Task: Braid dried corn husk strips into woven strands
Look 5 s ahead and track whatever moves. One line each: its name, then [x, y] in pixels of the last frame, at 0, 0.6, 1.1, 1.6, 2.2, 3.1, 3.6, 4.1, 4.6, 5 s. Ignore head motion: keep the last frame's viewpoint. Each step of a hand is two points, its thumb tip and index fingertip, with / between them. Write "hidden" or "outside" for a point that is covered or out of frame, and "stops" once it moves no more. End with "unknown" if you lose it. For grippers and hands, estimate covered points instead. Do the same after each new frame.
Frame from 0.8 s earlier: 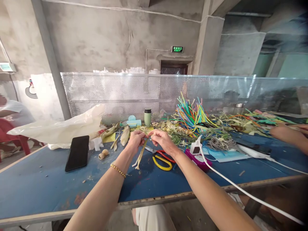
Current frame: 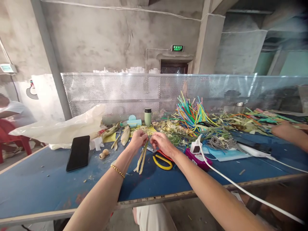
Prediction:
left hand: [150, 134]/[146, 138] [151, 140]/[150, 142] [149, 138]/[149, 139] [152, 140]/[148, 135] [149, 139]/[150, 141] [146, 139]/[149, 139] [149, 140]/[150, 138] [148, 140]/[149, 141] [147, 138]/[147, 140] [151, 138]/[147, 142]
right hand: [152, 138]/[152, 141] [152, 137]/[148, 134] [150, 139]/[150, 140] [151, 138]/[152, 141] stops

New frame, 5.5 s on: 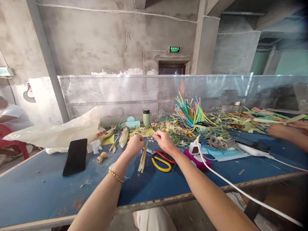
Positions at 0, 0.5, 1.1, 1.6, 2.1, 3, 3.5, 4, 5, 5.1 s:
bundle of dried corn husk strips: [144, 155] [144, 155] [142, 155] [138, 157] [136, 147] [143, 147] [142, 146] [144, 145] [146, 146] [148, 145]
left hand: [141, 142]/[143, 145] [144, 141]/[145, 141] [150, 140]/[150, 141] [147, 142]/[146, 144] [141, 147]/[140, 147] [148, 136]/[148, 139] [141, 131]/[143, 133] [143, 127]/[143, 131] [139, 128]/[139, 131] [137, 130]/[137, 132]
right hand: [153, 136]/[155, 140] [153, 135]/[154, 140] [153, 136]/[154, 140] [153, 137]/[154, 141] [164, 132]/[161, 135] [143, 132]/[147, 136] [142, 131]/[147, 135] [145, 133]/[148, 136] [148, 132]/[153, 134] [150, 132]/[157, 134]

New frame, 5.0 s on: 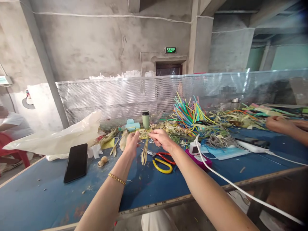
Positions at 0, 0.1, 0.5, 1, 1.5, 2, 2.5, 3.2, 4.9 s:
bundle of dried corn husk strips: [145, 148] [148, 146] [138, 157] [133, 159] [134, 161] [133, 162] [122, 155] [116, 147] [129, 149]
scissors with red and yellow handles: [160, 159] [160, 159] [160, 159] [160, 159] [160, 159] [160, 159] [160, 159] [160, 159] [149, 154]
left hand: [138, 130]/[139, 133] [137, 132]/[136, 134] [146, 139]/[148, 141] [140, 145]/[142, 146] [144, 145]/[144, 149] [140, 145]/[144, 141] [138, 142]/[141, 142] [132, 139]/[135, 138] [130, 134]/[130, 129]
right hand: [147, 134]/[153, 136] [149, 134]/[156, 136] [145, 137]/[149, 141] [156, 145]/[159, 148] [148, 143]/[148, 145] [148, 145]/[146, 145] [157, 139]/[156, 141] [174, 136]/[168, 135] [142, 153]/[146, 152]

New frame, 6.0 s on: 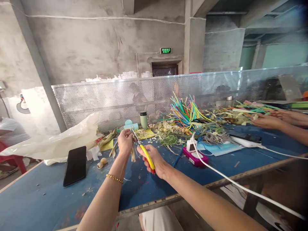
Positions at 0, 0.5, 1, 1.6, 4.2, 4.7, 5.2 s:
bundle of dried corn husk strips: [132, 149] [133, 149] [134, 149] [133, 149] [122, 139] [116, 144] [115, 135]
scissors with red and yellow handles: [144, 151] [143, 151] [145, 148] [148, 148] [165, 161] [177, 159] [145, 165]
left hand: [133, 134]/[131, 129] [134, 134]/[134, 130] [136, 135]/[137, 130] [136, 135]/[134, 129] [133, 138]/[136, 138] [133, 136]/[136, 136] [119, 130]/[122, 129]
right hand: [136, 147]/[141, 150] [138, 153]/[143, 148] [141, 150]/[146, 144] [146, 148]/[148, 144] [159, 154]/[163, 160] [170, 150]/[173, 157] [145, 165]/[143, 163]

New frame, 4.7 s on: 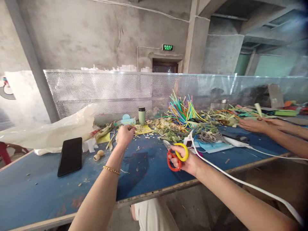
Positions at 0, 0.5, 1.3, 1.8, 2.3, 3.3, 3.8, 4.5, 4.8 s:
bundle of dried corn husk strips: [115, 137] [114, 127] [117, 128] [118, 129] [118, 130] [135, 142] [145, 141] [148, 144] [149, 145]
scissors with red and yellow handles: [175, 154] [143, 158] [142, 148] [142, 148] [160, 141] [151, 146] [156, 148] stops
left hand: [132, 130]/[135, 131] [119, 123]/[121, 122] [122, 124]/[124, 123] [124, 125]/[126, 125] [126, 126]/[128, 125] [140, 129]/[143, 128] [144, 129]/[145, 126] [148, 133]/[147, 131] [149, 133]/[147, 133]
right hand: [169, 145]/[171, 152] [144, 159]/[141, 157] [143, 148]/[143, 148] [141, 147]/[141, 147] [158, 138]/[159, 139] [150, 144]/[151, 144] [144, 137]/[146, 143] [146, 137]/[149, 142] [146, 137]/[150, 143]

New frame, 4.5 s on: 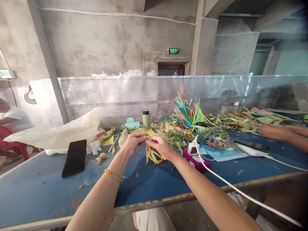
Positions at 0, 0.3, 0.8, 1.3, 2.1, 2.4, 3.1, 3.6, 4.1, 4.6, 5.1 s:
bundle of dried corn husk strips: [149, 149] [150, 150] [148, 153] [144, 156] [138, 133] [146, 129] [150, 130] stops
left hand: [149, 137]/[148, 135] [149, 137]/[148, 137] [151, 136]/[148, 139] [154, 141]/[151, 145] [150, 133]/[151, 131] [150, 134]/[149, 135] [155, 144]/[152, 147] [155, 141]/[153, 144] [155, 141]/[152, 144] [154, 140]/[150, 140] [152, 141]/[149, 143]
right hand: [147, 141]/[150, 147] [147, 141]/[151, 147] [147, 139]/[149, 147] [150, 136]/[154, 141] [152, 135]/[154, 136] [148, 138]/[147, 144] [150, 136]/[153, 141] [154, 133]/[155, 139] [151, 137]/[153, 140] stops

